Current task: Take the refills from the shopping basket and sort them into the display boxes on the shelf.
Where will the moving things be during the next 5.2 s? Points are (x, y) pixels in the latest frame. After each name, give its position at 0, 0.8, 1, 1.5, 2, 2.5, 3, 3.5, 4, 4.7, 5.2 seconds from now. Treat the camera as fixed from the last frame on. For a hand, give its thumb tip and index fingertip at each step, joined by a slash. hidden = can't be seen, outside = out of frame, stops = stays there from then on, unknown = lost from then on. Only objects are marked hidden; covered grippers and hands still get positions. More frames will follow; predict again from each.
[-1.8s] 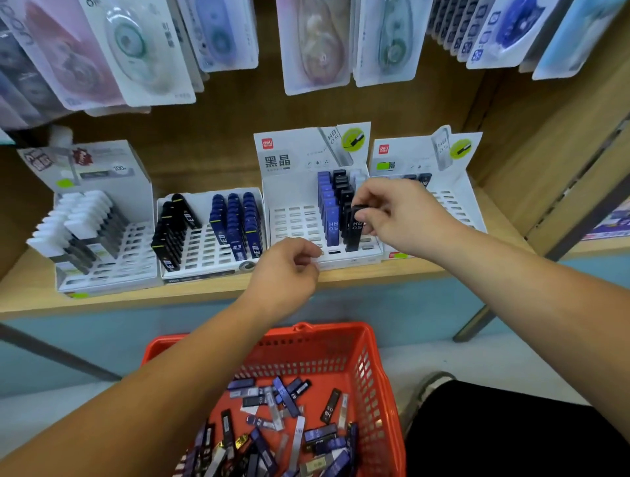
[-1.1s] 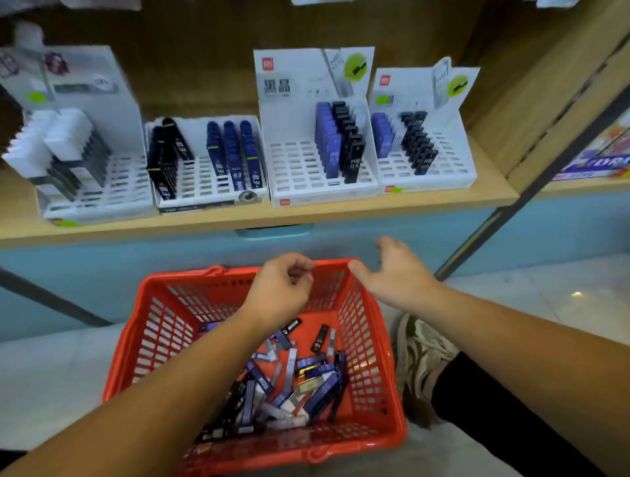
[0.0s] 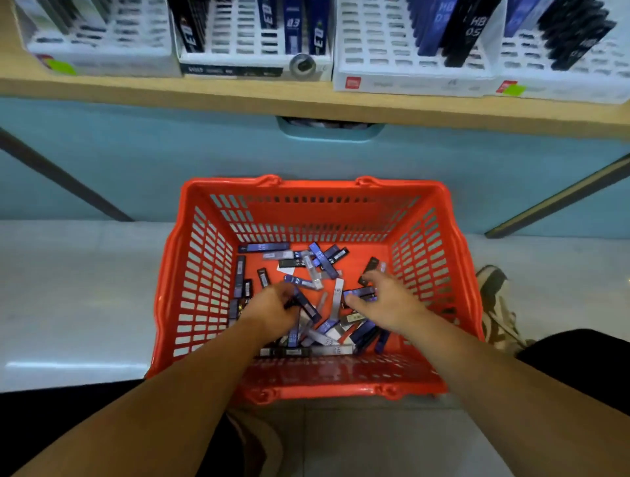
bunch of mostly black refill cases: hidden hidden hidden hidden (289, 311) (301, 303) (290, 299) (297, 294) (286, 280) (135, 28) (77, 5)
bunch of mostly blue refill cases: hidden hidden hidden hidden (320, 304) (328, 298) (342, 291) (340, 285) (341, 255) (292, 58) outside
white-capped refill case: hidden hidden hidden hidden hidden hidden (328, 318) (324, 311) (328, 298) (234, 109) outside
white-capped refill case: hidden hidden hidden hidden hidden (320, 279) (336, 270) (338, 259) (334, 223) (261, 44) outside
translucent HB refill case: hidden hidden hidden hidden hidden hidden (279, 272) (291, 271) (292, 248) outside outside
white-capped refill case: hidden hidden hidden hidden hidden hidden hidden (343, 301) (345, 277) (301, 183) (235, 41)
black HB refill case: hidden hidden hidden hidden hidden (324, 312) (341, 298) (332, 290) (331, 266) (284, 169) (213, 21)
left hand: (297, 308)/(294, 298) (274, 333)/(237, 301) (271, 338)/(237, 302) (280, 325)/(249, 300) (306, 307)/(280, 302) (316, 293)/(310, 290) (303, 290)/(306, 289) (323, 277)/(319, 279) (321, 289)/(317, 272) (180, 70)/(168, 52) outside
right hand: (345, 298)/(362, 280) (326, 302)/(351, 315) (314, 304)/(328, 318) (304, 299)/(314, 297) (300, 293)/(322, 282) (307, 289)/(314, 287) (322, 284)/(322, 282) (322, 264)/(324, 266) (307, 239)/(313, 230) (252, 94)/(267, 89) outside

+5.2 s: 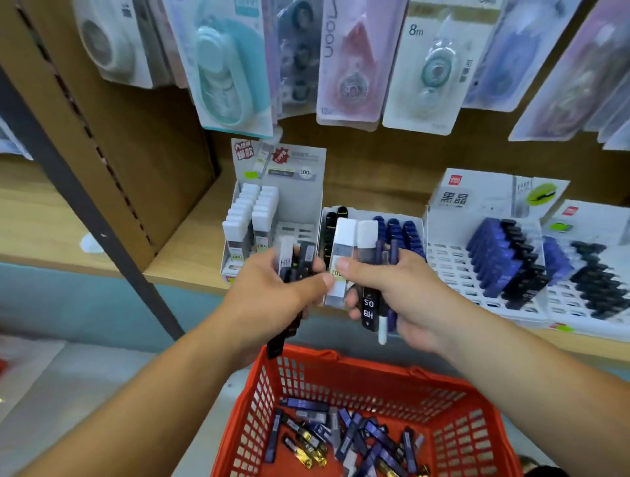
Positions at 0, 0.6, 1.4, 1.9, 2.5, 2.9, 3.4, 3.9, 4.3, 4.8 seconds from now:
bunch of mostly black refill cases: (292, 290) (214, 291) (214, 290) (217, 264) (211, 267) (215, 259) (184, 283) (183, 285) (198, 284) (263, 304)
bunch of mostly blue refill cases: (380, 285) (329, 209) (270, 209) (274, 238) (298, 229) (298, 235) (265, 206) (256, 225) (273, 216) (324, 223)
white-capped refill case: (341, 262) (290, 234) (259, 238) hidden hidden hidden (260, 241) stops
white-capped refill case: (367, 244) (318, 189) (258, 201) (253, 232) (266, 242) (256, 226) (234, 237) (233, 249) stops
translucent HB refill case: (285, 256) (204, 257) (204, 258) (198, 233) (193, 235) (205, 247) (169, 251) (166, 252) (180, 248) (273, 247)
black HB refill case: (306, 261) (223, 260) (223, 258) (220, 229) (214, 232) (227, 247) (189, 250) (186, 254) (203, 263) (281, 280)
white-capped refill case: (383, 320) hidden hidden hidden hidden (308, 268) hidden hidden hidden (339, 262)
black HB refill case: (369, 305) (319, 263) hidden hidden (303, 263) (295, 257) hidden hidden hidden (324, 247)
left hand: (329, 275)/(318, 269) (245, 261)/(238, 267) (243, 262)/(236, 266) (243, 224)/(240, 232) (242, 233)/(236, 235) (245, 255)/(241, 250) (208, 251)/(206, 254) (207, 249)/(203, 253) (229, 246)/(222, 254) (301, 291)/(296, 285)
right hand: (335, 267)/(336, 266) (296, 214)/(302, 205) (252, 227)/(255, 213) (244, 259)/(249, 260) (258, 235)/(260, 226) (253, 227)/(261, 212) (233, 224)/(240, 215) (230, 239)/(238, 229) (237, 226)/(242, 213) (275, 221)/(284, 221)

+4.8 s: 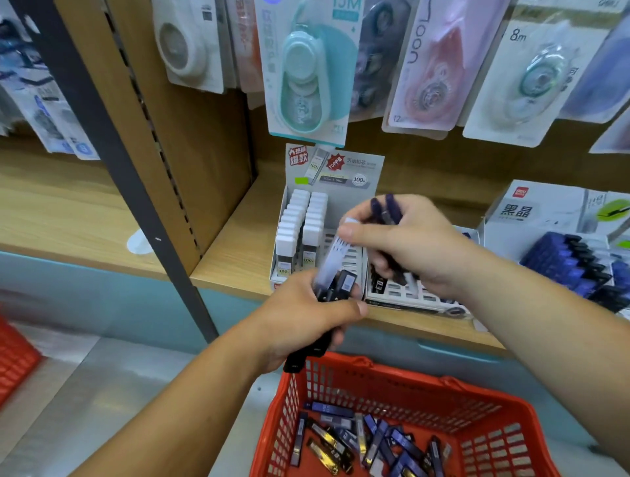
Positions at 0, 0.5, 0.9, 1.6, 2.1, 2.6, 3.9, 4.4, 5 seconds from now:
bunch of mostly black refill cases: (323, 317) (332, 312) (355, 304) (390, 313) (507, 322) (567, 338) (574, 335) (561, 328) (523, 309)
bunch of mostly blue refill cases: (393, 236) (457, 280) (463, 299) (505, 291) outside outside outside outside outside
translucent HB refill case: (335, 258) (390, 274) (438, 300) (455, 284) (597, 285) outside outside hidden hidden
black HB refill case: (341, 292) (341, 295) (362, 288) (405, 300) (530, 307) (581, 313) (603, 316) outside (598, 268)
white-capped refill case: (408, 277) (466, 309) (468, 330) (505, 322) hidden hidden hidden outside hidden
black HB refill case: (392, 261) (446, 293) (464, 299) (492, 307) hidden hidden hidden hidden hidden
blue HB refill case: hidden hidden hidden hidden hidden hidden (573, 294) (559, 280) (519, 264)
left hand: (363, 305)/(356, 298) (359, 269)/(359, 275) (370, 260)/(374, 267) (433, 279)/(426, 287) (554, 298)/(548, 302) (606, 294)/(584, 303) (627, 316)/(608, 324) (613, 301)/(593, 305) (564, 280)/(553, 279)
right hand: (341, 232)/(348, 231) (406, 245)/(404, 255) (413, 263)/(403, 270) (459, 253)/(457, 251) (605, 262)/(613, 254) outside outside outside (616, 242)/(619, 244)

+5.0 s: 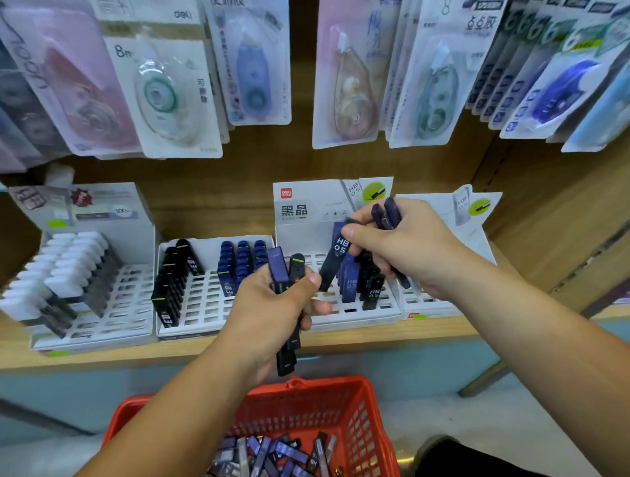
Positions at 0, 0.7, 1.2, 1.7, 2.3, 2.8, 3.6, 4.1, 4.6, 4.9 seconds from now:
bunch of mostly black refill cases: (286, 310) (269, 308) (272, 296) (271, 298) (274, 282) (307, 266) (147, 298) (46, 354) outside outside
bunch of mostly blue refill cases: (391, 234) (337, 213) (333, 213) (335, 214) (355, 212) (351, 231) (314, 260) (154, 255) (102, 275) (77, 286)
black HB refill case: (335, 256) (322, 240) stops
white-capped refill case: hidden hidden hidden hidden (356, 237) (348, 244) (231, 270) (132, 294) (78, 302) (70, 308)
black HB refill case: hidden hidden hidden hidden (347, 220) (339, 232) hidden hidden hidden hidden
blue HB refill case: (278, 267) (261, 263) (274, 251) (271, 253) (273, 248) (301, 243) (129, 251) (48, 317) (17, 347) (12, 335)
left hand: (316, 273)/(313, 273) (296, 265)/(290, 278) (303, 281)/(307, 276) (300, 283)/(296, 277) (307, 262)/(299, 276) (336, 262)/(334, 269) (183, 265)/(187, 273) (86, 333)/(82, 339) (20, 382)/(27, 381) (18, 368)/(25, 362)
right hand: (348, 228)/(354, 228) (319, 232)/(327, 230) (326, 219)/(324, 217) (325, 224)/(324, 219) (315, 187)/(315, 187) (338, 182)/(326, 194) (258, 262)/(264, 265) (116, 278)/(102, 251) (77, 294)/(81, 285) (62, 303)/(65, 293)

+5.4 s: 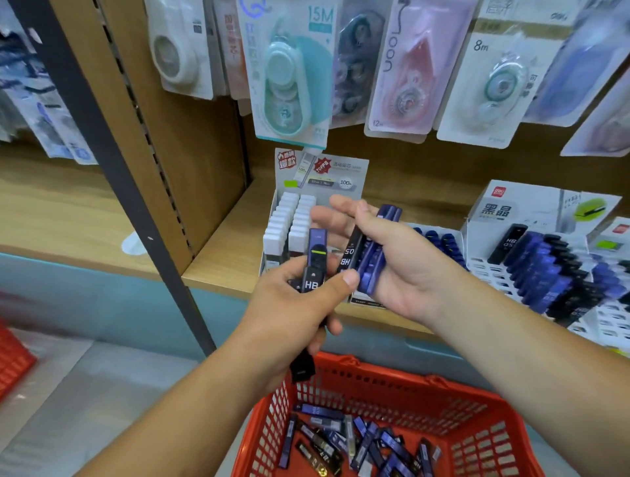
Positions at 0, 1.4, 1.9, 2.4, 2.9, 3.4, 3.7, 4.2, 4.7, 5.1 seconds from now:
bunch of mostly black refill cases: (311, 295) (348, 286) (445, 280) (479, 288) (481, 298) (478, 304) (481, 302) (478, 290) (448, 273) (434, 270)
blue HB refill case: (377, 258) (465, 270) (585, 252) (577, 280) (564, 296) (573, 307) (566, 308) (564, 307) stops
blue HB refill case: (371, 246) (401, 257) (499, 261) (529, 275) (533, 287) (531, 293) (534, 293) (538, 283) (535, 228) (500, 243)
black HB refill case: (351, 251) (378, 243) (477, 248) (511, 262) (515, 273) (512, 279) (513, 279) (516, 242) (480, 243) (469, 245)
blue HB refill case: (317, 244) (359, 238) (459, 238) (496, 251) (500, 260) (496, 267) (499, 266) (500, 237) (462, 231) (450, 231)
left hand: (352, 273)/(345, 273) (379, 272)/(374, 285) (470, 271)/(470, 285) (501, 282)/(503, 292) (505, 293)/(503, 307) (504, 301)/(501, 315) (505, 301)/(504, 314) (519, 268)/(514, 287) (477, 268)/(475, 278) (461, 267)/(456, 275)
right hand: (355, 206)/(328, 207) (442, 246)/(441, 271) (577, 248)/(568, 255) (592, 268)/(592, 272) (582, 291)/(573, 284) (578, 294)/(581, 285) (568, 297)/(563, 289) (528, 287)/(520, 279) (540, 218)/(536, 208) (505, 232)/(501, 225)

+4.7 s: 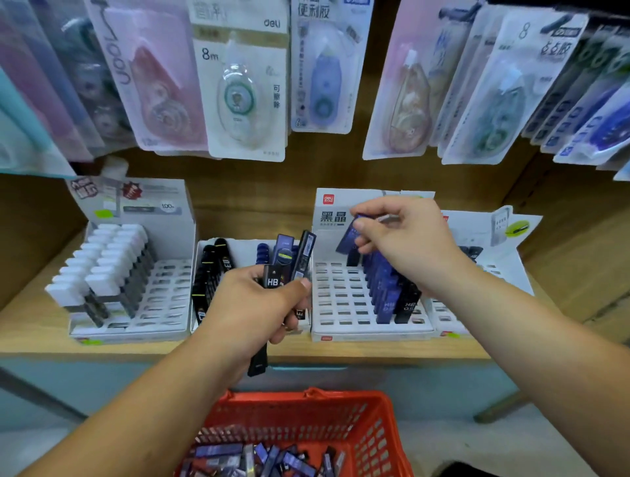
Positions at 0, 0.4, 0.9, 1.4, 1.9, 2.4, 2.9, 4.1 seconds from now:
bunch of mostly black refill cases: (274, 293) (264, 292) (261, 294) (259, 293) (259, 295) (262, 297) (281, 300) (269, 314)
blue HB refill case: (351, 234) (341, 248) stops
black HB refill case: (303, 256) (297, 258) (297, 262) (299, 262) (299, 263) (301, 266) (318, 270) (337, 249)
blue HB refill case: (283, 247) (277, 246) (274, 247) (272, 247) (272, 249) (275, 250) (293, 253) (306, 269)
left hand: (303, 282)/(300, 294) (291, 283)/(288, 293) (290, 286)/(288, 292) (291, 285)/(286, 283) (291, 287)/(288, 287) (293, 288)/(289, 287) (309, 291)/(305, 289) (309, 293)/(320, 296)
right hand: (360, 222)/(353, 213) (347, 236)/(342, 230) (343, 239)/(338, 236) (345, 237)/(342, 232) (353, 227)/(345, 225) (353, 230)/(345, 228) (366, 216)/(363, 211) (302, 253)/(300, 262)

